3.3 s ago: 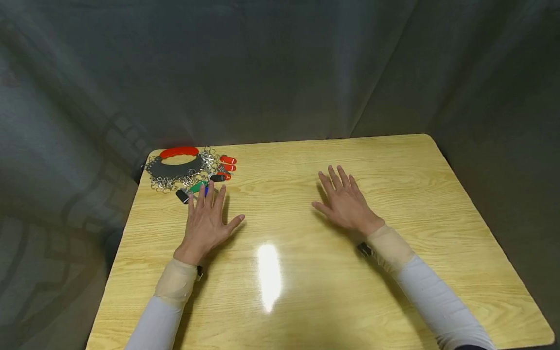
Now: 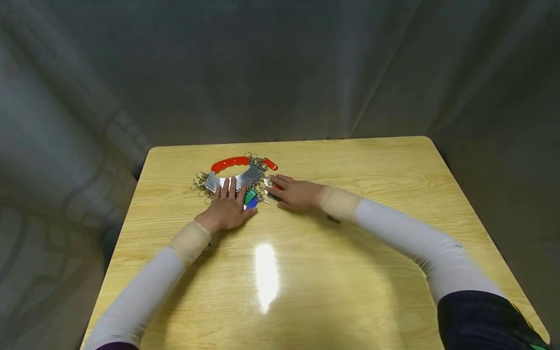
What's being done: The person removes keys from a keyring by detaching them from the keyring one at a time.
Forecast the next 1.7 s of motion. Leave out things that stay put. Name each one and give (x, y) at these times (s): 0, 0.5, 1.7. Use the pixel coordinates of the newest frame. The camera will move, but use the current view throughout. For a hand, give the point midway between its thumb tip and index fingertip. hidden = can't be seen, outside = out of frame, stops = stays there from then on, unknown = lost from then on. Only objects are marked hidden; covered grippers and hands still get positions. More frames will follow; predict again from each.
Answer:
metal key organizer with red handle and tagged keys: hidden (267, 185) (293, 194)

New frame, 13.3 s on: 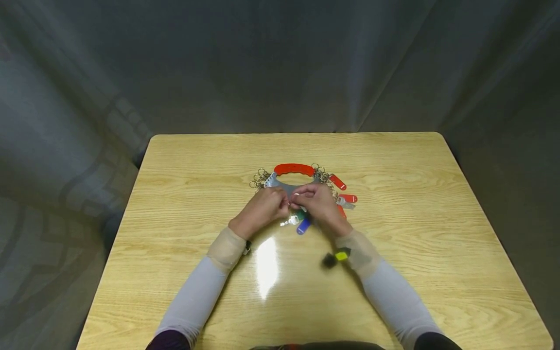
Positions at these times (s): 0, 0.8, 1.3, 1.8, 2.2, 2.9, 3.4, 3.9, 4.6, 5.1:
left hand: (286, 210) (291, 195) (291, 201) stops

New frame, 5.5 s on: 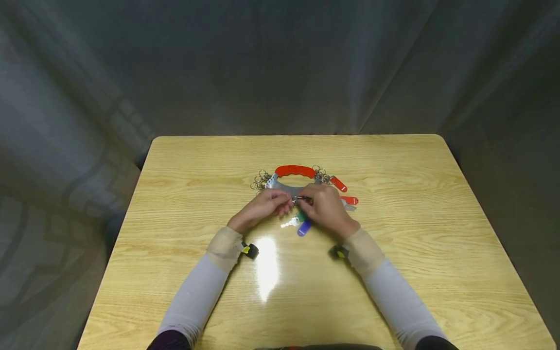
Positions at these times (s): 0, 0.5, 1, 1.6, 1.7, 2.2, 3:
black key tag: (307, 200) (309, 198) (318, 193) (374, 179) (380, 180) (387, 189) hidden
right hand: (299, 200) (300, 199) (312, 194) (369, 181) (376, 180) (390, 182) (382, 176)

